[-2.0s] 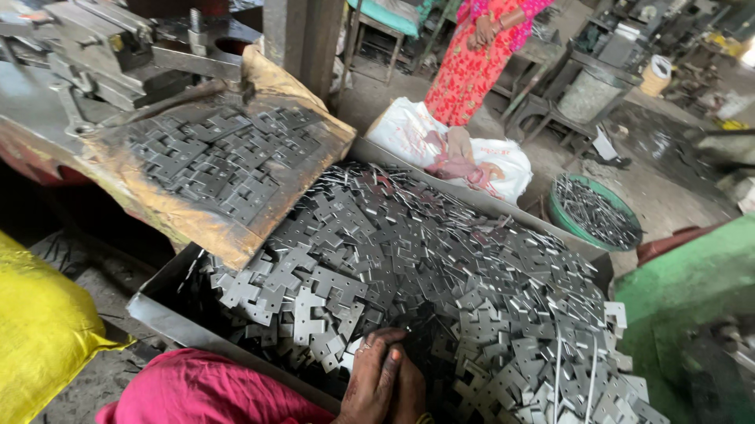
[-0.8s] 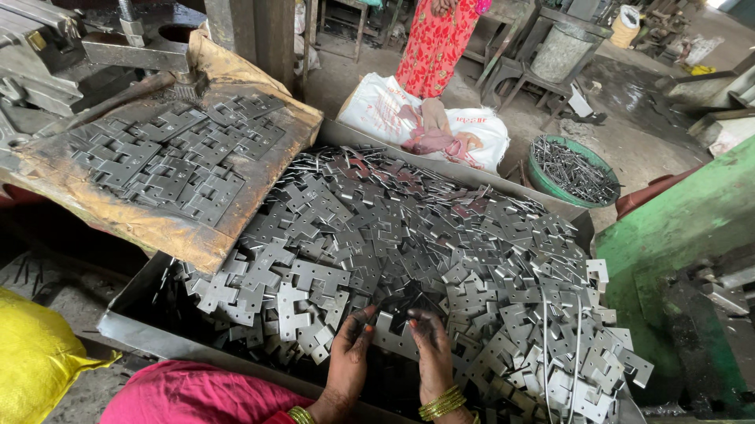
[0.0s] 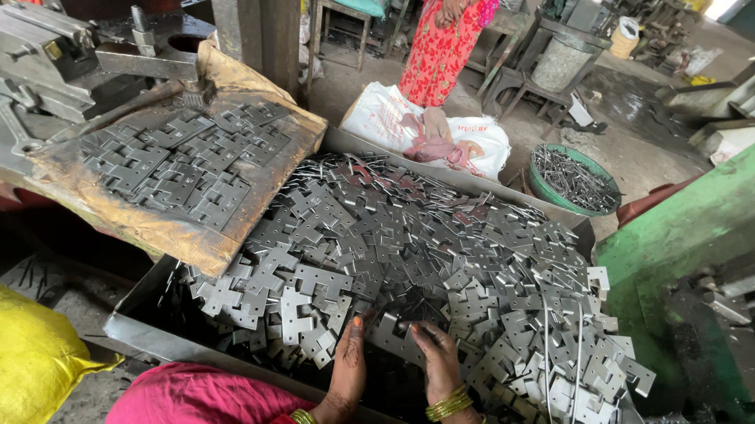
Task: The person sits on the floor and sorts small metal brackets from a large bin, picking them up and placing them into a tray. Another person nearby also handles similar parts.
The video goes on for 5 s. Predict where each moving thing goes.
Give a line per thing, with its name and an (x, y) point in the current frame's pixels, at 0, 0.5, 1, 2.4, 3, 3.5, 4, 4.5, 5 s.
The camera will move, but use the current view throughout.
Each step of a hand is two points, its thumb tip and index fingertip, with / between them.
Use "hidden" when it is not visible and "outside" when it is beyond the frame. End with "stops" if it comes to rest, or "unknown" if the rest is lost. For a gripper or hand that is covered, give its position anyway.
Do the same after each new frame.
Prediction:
steel hinge: (395, 337) (388, 338) (388, 332) (383, 342) (383, 333) (405, 319) (371, 331) (406, 344) (374, 353)
left hand: (354, 320)/(373, 315) (364, 321)/(371, 313) (373, 330)/(374, 316) (368, 335)/(363, 314) (368, 339)/(365, 318) (371, 336)/(365, 314) (363, 337)/(360, 321) (414, 399)/(410, 340) (348, 341)/(384, 335)
right hand: (411, 328)/(406, 328) (401, 337)/(397, 333) (398, 338)/(391, 336) (399, 334)/(397, 323) (388, 340)/(382, 331) (403, 330)/(396, 325) (403, 333)/(384, 320) (447, 334)/(399, 314) (393, 366)/(388, 311)

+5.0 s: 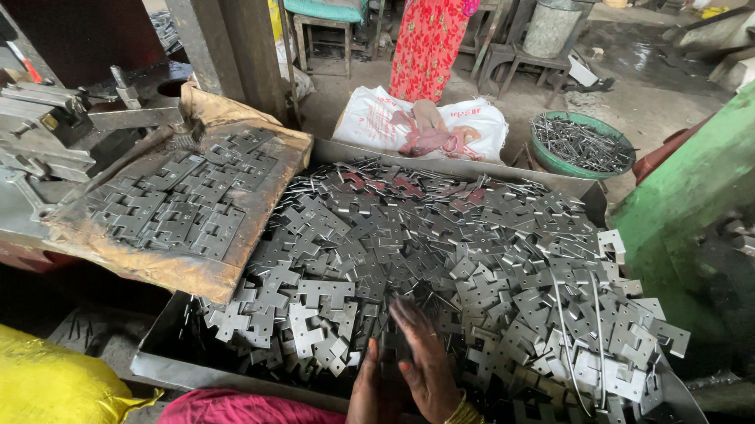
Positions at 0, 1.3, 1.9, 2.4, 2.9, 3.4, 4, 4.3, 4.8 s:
steel hinge: (393, 347) (381, 344) (379, 345) (427, 334) (414, 364) (379, 340) (378, 349) hidden hidden
left hand: (368, 341)/(404, 329) (344, 336)/(380, 315) (351, 332)/(400, 328) (379, 341)/(386, 314) (404, 382)/(388, 310) (362, 339)/(370, 308) (357, 332)/(369, 322) (390, 350)/(382, 316) (385, 346)/(383, 320)
right hand: (407, 357)/(399, 305) (426, 347)/(401, 302) (414, 352)/(396, 308) (446, 330)/(411, 321) (444, 335)/(400, 337) (418, 337)/(396, 313) (393, 352)/(392, 311) (432, 323)/(443, 293) (479, 325)/(484, 309)

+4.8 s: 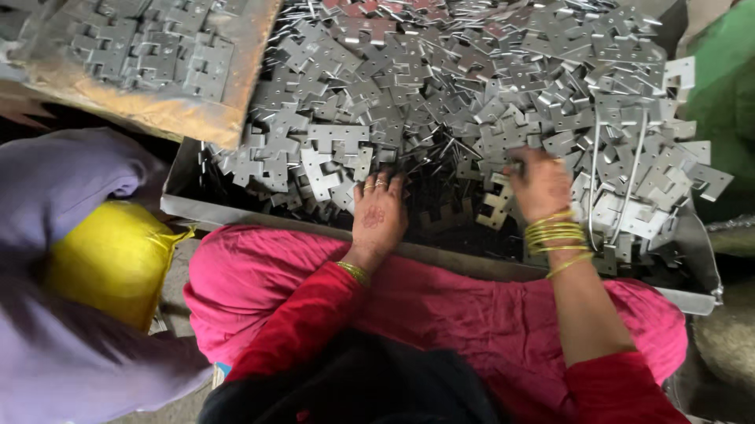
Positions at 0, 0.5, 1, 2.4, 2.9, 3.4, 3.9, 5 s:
left hand: (400, 199)/(398, 173) (399, 209)/(395, 176) (405, 215)/(398, 180) (400, 207)/(396, 176) (401, 207)/(396, 176) (398, 211)/(392, 179) (403, 214)/(394, 181) (404, 205)/(395, 175)
right hand: (504, 175)/(512, 156) (473, 208)/(472, 193) (445, 227)/(449, 191) (436, 195)/(446, 177) (444, 192)/(449, 176) (458, 193)/(477, 162) (471, 187)/(476, 160) (466, 219)/(469, 222)

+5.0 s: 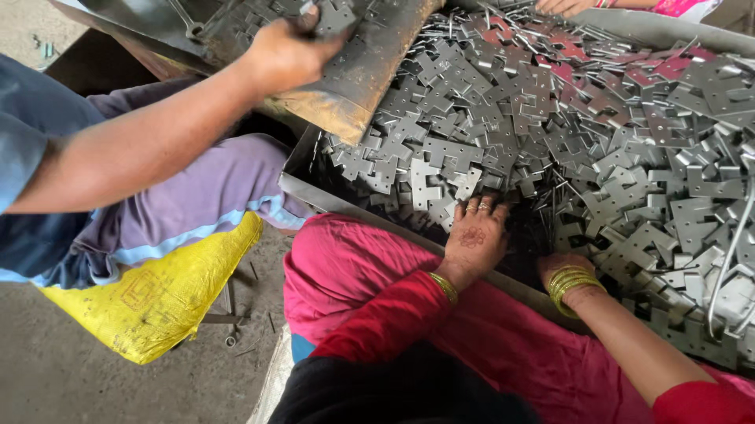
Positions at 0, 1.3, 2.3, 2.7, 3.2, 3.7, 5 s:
left hand: (503, 236)/(503, 206) (496, 235)/(497, 210) (499, 233)/(499, 209) (500, 232)/(498, 211) (492, 223)/(492, 203) (474, 162)/(475, 153) (468, 227)/(469, 216)
right hand: (550, 270)/(553, 274) (585, 251)/(603, 245) outside/(708, 254) (570, 233)/(563, 235) (549, 251)/(552, 251) (548, 237)/(547, 231) (577, 217)/(598, 196)

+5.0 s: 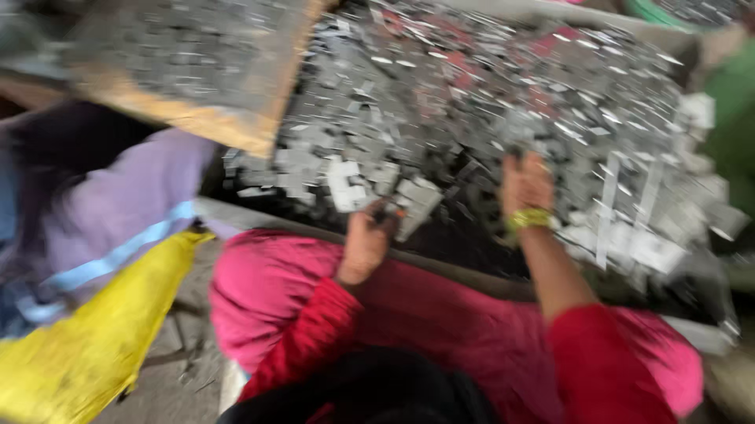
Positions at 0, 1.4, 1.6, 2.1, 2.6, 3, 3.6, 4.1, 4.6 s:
steel hinge with holes: (415, 205) (425, 204) (425, 205) (417, 219) (420, 223) (418, 224) (419, 224) (421, 225) (428, 219)
notched steel hinge leaf: hidden hidden hidden (509, 234) (501, 238) (495, 226) (496, 229) (497, 227) (495, 216)
left hand: (404, 213)/(404, 201) (409, 212)/(409, 199) (409, 214)/(409, 200) (405, 226)/(404, 215) (408, 231)/(406, 218) (408, 231)/(406, 217) (409, 231)/(407, 216) (410, 231)/(407, 216) (415, 227)/(411, 211)
right hand: (504, 185)/(518, 163) (479, 221)/(496, 217) (479, 228)/(490, 223) (513, 196)/(518, 201) (498, 218)/(500, 208) (493, 217)/(496, 217) (497, 219)/(499, 214) (496, 218)/(497, 211) (486, 219)/(490, 206)

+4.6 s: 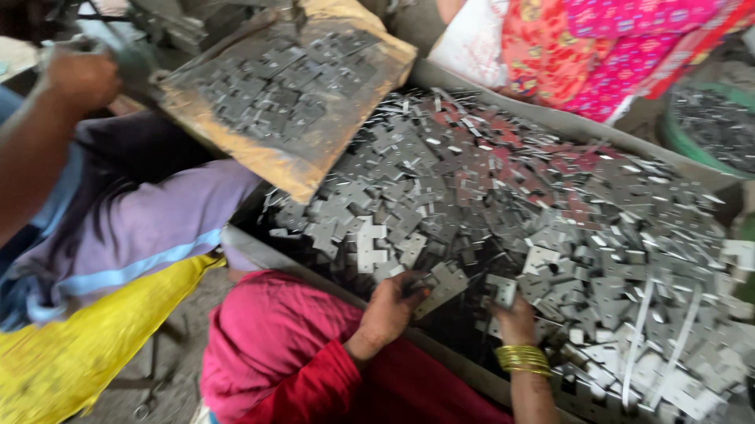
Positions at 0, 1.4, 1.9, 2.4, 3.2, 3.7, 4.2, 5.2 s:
steel hinge with holes: (440, 287) (436, 287) (437, 288) (436, 286) (423, 264) (369, 157) (317, 91) hidden
notched steel hinge leaf: (498, 300) (490, 286) (487, 288) (493, 287) (504, 296) (501, 299) (496, 299) (491, 296)
left hand: (427, 292)/(425, 276) (425, 290)/(424, 274) (423, 292)/(423, 276) (425, 289)/(424, 275) (410, 267)/(414, 257) (359, 168)/(359, 168) (317, 105)/(301, 104) (422, 226)/(418, 216)

